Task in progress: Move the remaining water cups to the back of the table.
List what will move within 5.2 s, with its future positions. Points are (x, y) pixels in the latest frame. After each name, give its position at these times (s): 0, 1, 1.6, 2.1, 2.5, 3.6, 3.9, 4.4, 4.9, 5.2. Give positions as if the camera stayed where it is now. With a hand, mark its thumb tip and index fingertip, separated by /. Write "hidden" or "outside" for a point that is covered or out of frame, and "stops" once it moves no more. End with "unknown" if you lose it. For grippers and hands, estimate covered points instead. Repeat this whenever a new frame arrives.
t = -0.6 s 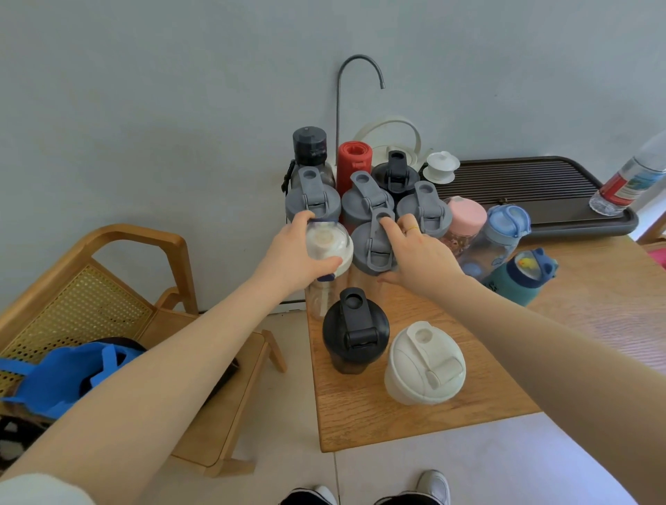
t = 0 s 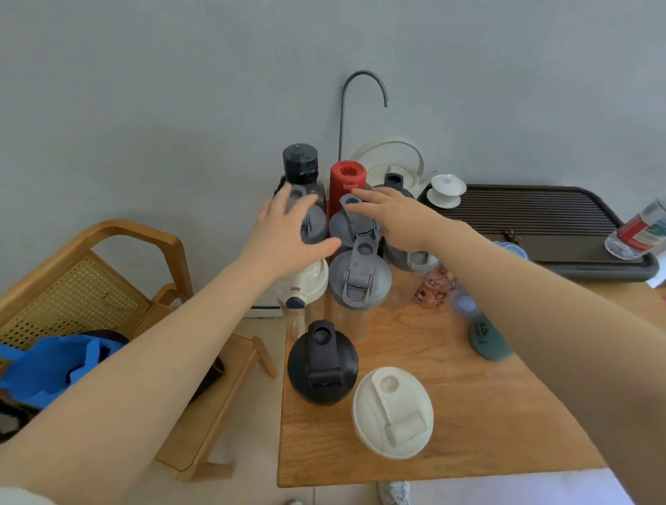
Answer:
black shaker cup: (323, 367) (323, 367) (323, 367) (323, 367) (324, 369) (421, 323) (422, 317) (422, 304) stops
white shaker cup: (392, 412) (392, 412) (392, 412) (392, 412) (388, 417) (467, 318) (483, 312) (491, 307) stops
teal bottle with dark blue lid: (491, 338) (491, 338) (491, 338) (491, 338) (491, 338) (491, 338) (491, 338) (523, 322) (535, 321) (535, 321)
clear bottle with light blue lid: (481, 286) (481, 286) (481, 286) (481, 286) (481, 286) (481, 286) (481, 286) (481, 286) (481, 286) (490, 262)
left hand: (338, 238)/(317, 187) (390, 297)/(385, 230) (414, 265)/(427, 217) (385, 269)/(379, 258) (327, 404)/(308, 335) (416, 362)/(390, 304) (416, 352)/(425, 293) (487, 338)/(488, 273) (485, 333)/(492, 273) (487, 331)/(496, 272)
right hand: (388, 223)/(346, 202) (420, 270)/(413, 200) (452, 274)/(450, 229) (443, 304)/(422, 274) (408, 477)/(358, 388) (468, 340)/(455, 278) (501, 312)/(506, 266) (519, 330)/(520, 283) (509, 279)/(495, 233) (492, 271)/(482, 233)

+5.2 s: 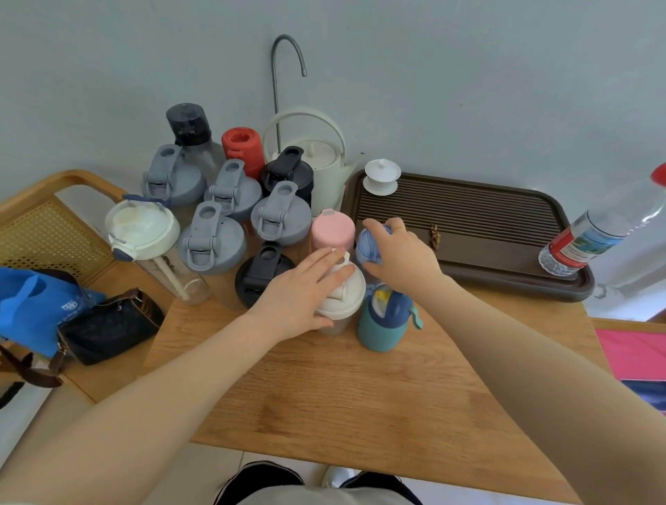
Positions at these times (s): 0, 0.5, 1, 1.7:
left hand: (334, 320)/(354, 260) (333, 319)/(352, 262) (309, 290)/(311, 245) (148, 248)/(109, 188)
right hand: (367, 260)/(366, 219) (381, 353)/(392, 299) (369, 310)/(403, 260) (197, 281)/(208, 214)

